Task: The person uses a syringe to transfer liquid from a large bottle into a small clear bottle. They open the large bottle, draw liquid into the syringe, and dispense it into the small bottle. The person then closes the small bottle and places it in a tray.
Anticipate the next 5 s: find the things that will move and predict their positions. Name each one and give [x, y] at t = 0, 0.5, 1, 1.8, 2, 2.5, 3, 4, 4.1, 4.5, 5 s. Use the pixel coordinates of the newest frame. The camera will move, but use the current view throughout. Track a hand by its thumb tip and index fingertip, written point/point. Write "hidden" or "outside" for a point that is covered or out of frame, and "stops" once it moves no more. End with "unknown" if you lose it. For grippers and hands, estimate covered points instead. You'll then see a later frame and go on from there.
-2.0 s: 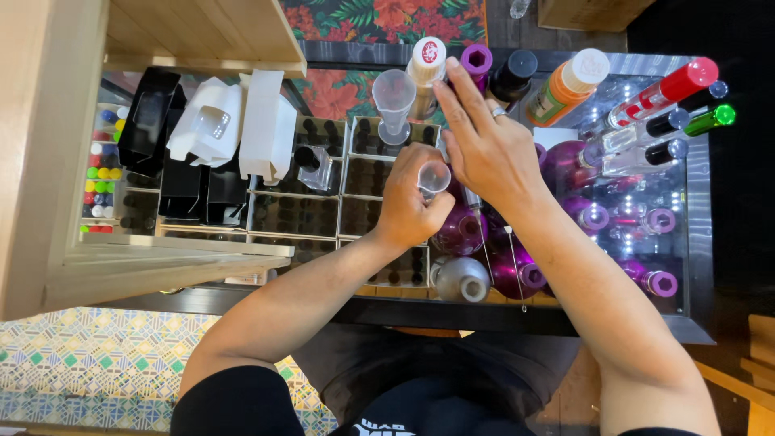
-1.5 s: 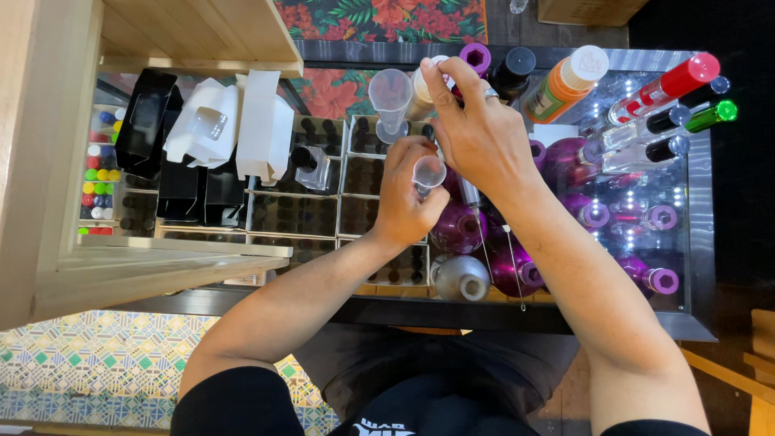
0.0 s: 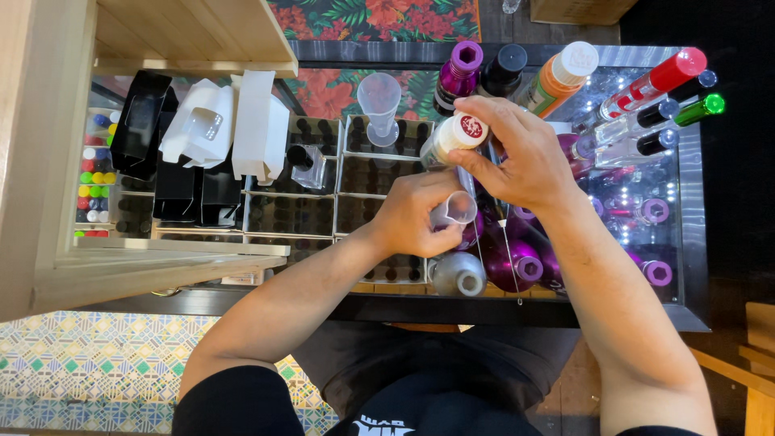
cream-colored metal bottle: [444, 144] [448, 154] [447, 164] [418, 167] [419, 169] [417, 171] [421, 169] [433, 164] stops
white screw cap with red logo: [469, 128] [479, 138] [470, 146] [430, 147] [430, 153] [427, 158] [433, 153] [454, 148] [452, 154] [451, 150] [452, 147]
small clear measuring cylinder: [455, 211] [448, 229] [442, 225] stops
black handheld mixer with wire whisk: [499, 203] [499, 203] [499, 203] [499, 203] [499, 203] [504, 212] [500, 215] stops
left hand: [463, 225]/[461, 214] [475, 236]/[476, 216] [411, 188]/[428, 139] [425, 184]/[429, 132] [423, 186]/[428, 135] [425, 188]/[424, 137] [428, 187]/[430, 137] [436, 188]/[449, 144] stops
right hand: [445, 149]/[453, 98] [449, 165]/[467, 112] [446, 168]/[459, 121] [435, 186]/[451, 168] [436, 177]/[453, 169] [441, 157]/[454, 158] [452, 142]/[446, 126] [427, 165]/[443, 126] [432, 170]/[437, 133] [436, 175]/[440, 121] [440, 174]/[439, 109]

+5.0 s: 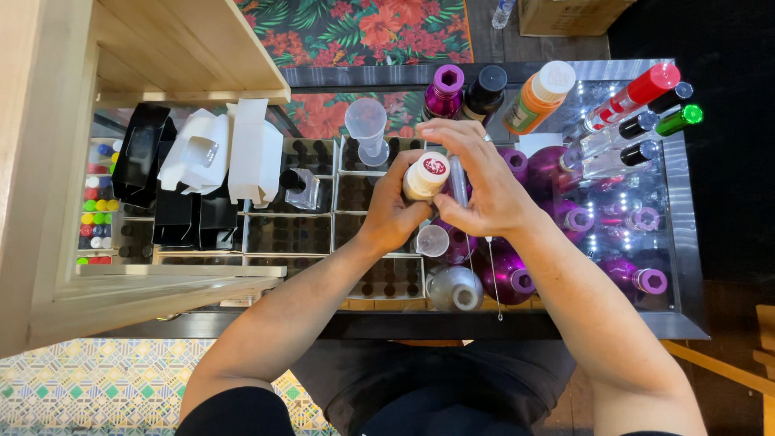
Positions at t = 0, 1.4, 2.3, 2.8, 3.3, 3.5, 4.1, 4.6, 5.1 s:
cream-colored metal bottle: [419, 182] [404, 179] [410, 181] [414, 185] [417, 189] [414, 187] [403, 179] stops
white screw cap with red logo: [434, 167] [432, 191] stops
clear plastic bottle plug: hidden [408, 163] [418, 164] [427, 172] [433, 180] [429, 180] [435, 161] [433, 177] [430, 159]
black handheld mixer with wire whisk: [488, 239] [488, 239] [488, 239] [488, 239] [488, 239] [488, 239] [488, 239] [488, 239] [473, 223]
left hand: [425, 201]/[435, 162] [408, 197]/[412, 155] [417, 200]/[425, 161] [420, 200]/[431, 160] [420, 206]/[436, 166] [417, 204]/[432, 164] [411, 192]/[414, 154] [404, 194]/[401, 154] [408, 196]/[407, 155]
right hand: [425, 193]/[419, 131] [437, 200]/[448, 192] [423, 167]/[420, 163] [431, 161]/[426, 156] [434, 165]/[430, 166] [431, 162]/[428, 164] [448, 155]/[453, 155] [424, 184]/[424, 175] [451, 165]/[461, 140]

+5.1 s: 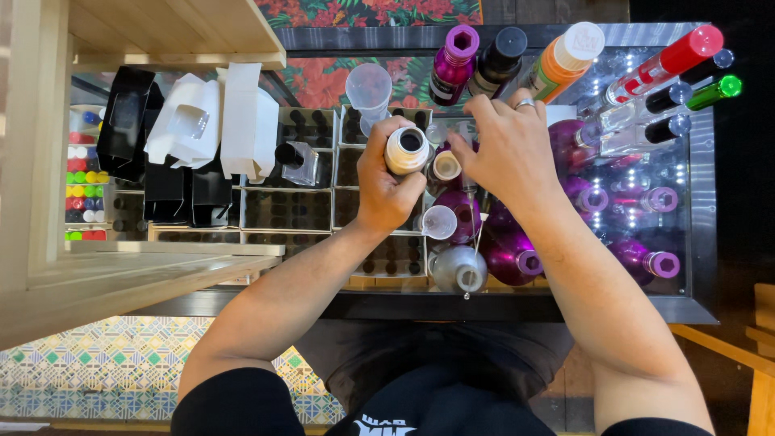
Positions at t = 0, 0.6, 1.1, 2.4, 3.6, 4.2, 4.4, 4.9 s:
cream-colored metal bottle: [404, 154] [410, 153] [411, 154] [433, 163] [440, 166] stops
plastic syringe with long needle: hidden [464, 173] [478, 140] [531, 101] [522, 121] [525, 119] stops
black handheld mixer with wire whisk: [484, 206] [497, 196] stops
left hand: [413, 173]/[413, 129] [417, 174]/[415, 130] [423, 172]/[416, 139] [428, 186]/[448, 138] [433, 192]/[451, 137] stops
right hand: [460, 140]/[471, 113] [452, 142]/[465, 122] [480, 110]/[487, 95] [571, 87]/[566, 48] [570, 84]/[522, 128] [592, 89]/[528, 129] [595, 89]/[528, 131] [605, 93]/[528, 135]

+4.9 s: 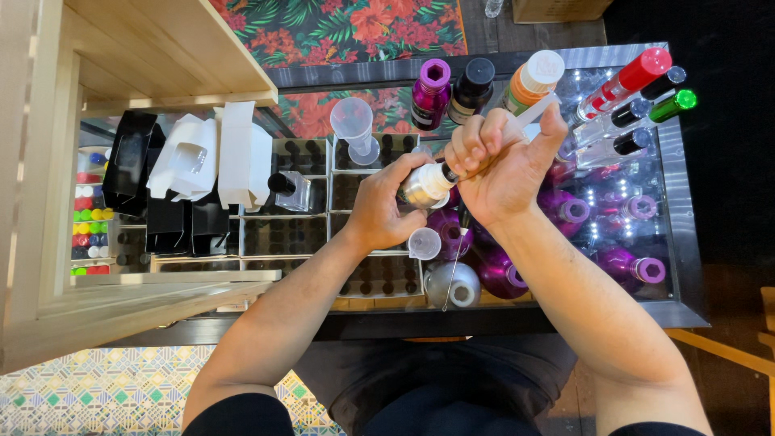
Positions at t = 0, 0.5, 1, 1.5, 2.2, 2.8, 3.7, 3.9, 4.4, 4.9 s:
cream-colored metal bottle: [424, 188] [424, 187] [424, 187] [425, 188] [425, 188] [424, 185] [402, 181] [394, 177] stops
tall clear measuring cylinder: [355, 130] [355, 130] [355, 130] [355, 130] [355, 130] [355, 130] [355, 130] [355, 130] [341, 120] [273, 132]
plastic syringe with long needle: [499, 140] [501, 140] [502, 139] [503, 139] [504, 139] [516, 125] [567, 120] [585, 116] [584, 118] [576, 119]
left hand: [420, 210]/[432, 163] [420, 212]/[432, 163] [421, 210]/[432, 163] [420, 210]/[431, 165] [419, 210]/[432, 164] [421, 210]/[431, 163] [419, 190]/[414, 150] [420, 183]/[399, 155] [384, 200]/[387, 150] [384, 249]/[402, 181]
right hand: [561, 114]/[499, 155] [567, 114]/[499, 157] [574, 117]/[500, 160] [576, 116]/[500, 161] [576, 118]/[502, 161] [525, 116]/[501, 140] [595, 113]/[546, 112] [610, 107]/[559, 116] [622, 106]/[569, 119] [608, 104]/[560, 117]

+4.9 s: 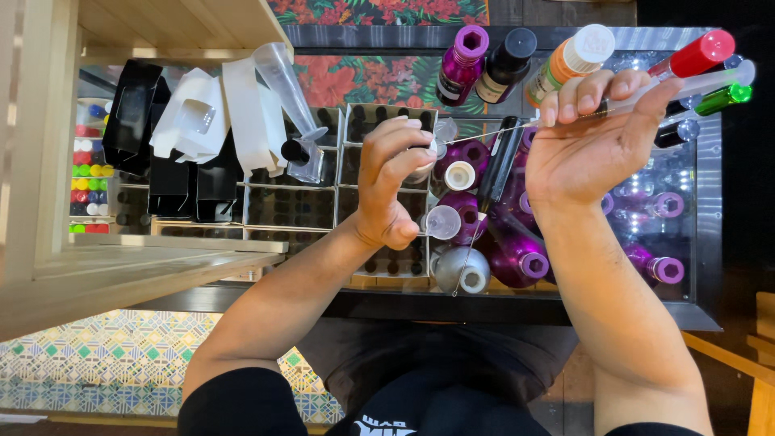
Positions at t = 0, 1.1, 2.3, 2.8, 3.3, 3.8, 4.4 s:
plastic syringe with long needle: [632, 102] [637, 91] [559, 117] [560, 117] [556, 119] [550, 121] [541, 121]
left hand: [408, 230]/[430, 157] [488, 231]/[460, 199] [457, 159]/[472, 206] [460, 164]/[474, 210] [459, 165]/[474, 212] [455, 159]/[477, 208] [454, 158]/[477, 206]
right hand: [674, 87]/[613, 98] [694, 74]/[630, 91] [643, 86]/[558, 145] [649, 87]/[561, 147] [640, 86]/[557, 150] [631, 82]/[552, 148] [608, 78]/[547, 141]

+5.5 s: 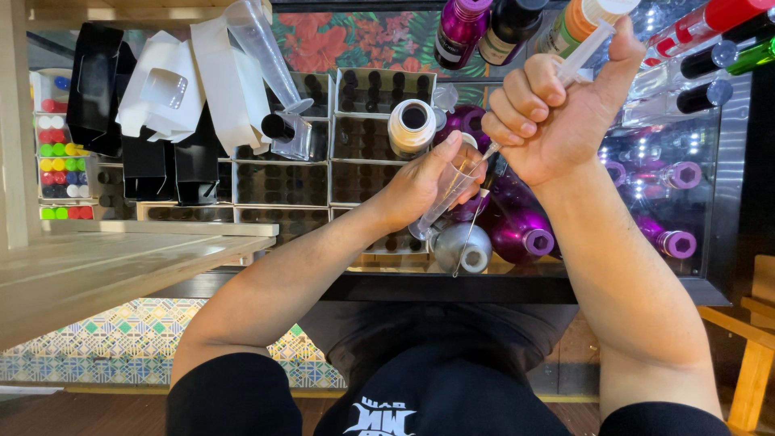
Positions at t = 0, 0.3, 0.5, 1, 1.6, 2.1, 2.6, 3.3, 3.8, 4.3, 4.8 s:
small clear measuring cylinder: [444, 194] [444, 194] [445, 194] [445, 194] [444, 194] [444, 194] [444, 194] [451, 194] [459, 197] [458, 214] [457, 214]
plastic syringe with long needle: [549, 90] [547, 91] [547, 92] [545, 93] [543, 95] [540, 97] [538, 97] [607, 83] [649, 66] [616, 63] [605, 64]
left hand: [456, 132]/[478, 182] [457, 131]/[480, 184] [457, 132]/[480, 186] [457, 132]/[479, 185] [456, 131]/[480, 184] [457, 132]/[480, 184] [459, 133]/[478, 186] [453, 150]/[478, 187] [475, 219]/[484, 198] [491, 245]/[496, 205] [413, 258]/[451, 180]
right hand: [624, 31]/[561, 108] [623, 33]/[560, 109] [622, 31]/[562, 108] [614, 32]/[562, 108] [604, 37]/[562, 105] [595, 45]/[560, 107] [590, 47]/[555, 109] [652, 56]/[594, 75] [722, 51]/[646, 50] [664, 39]/[611, 55] [653, 37]/[598, 57]

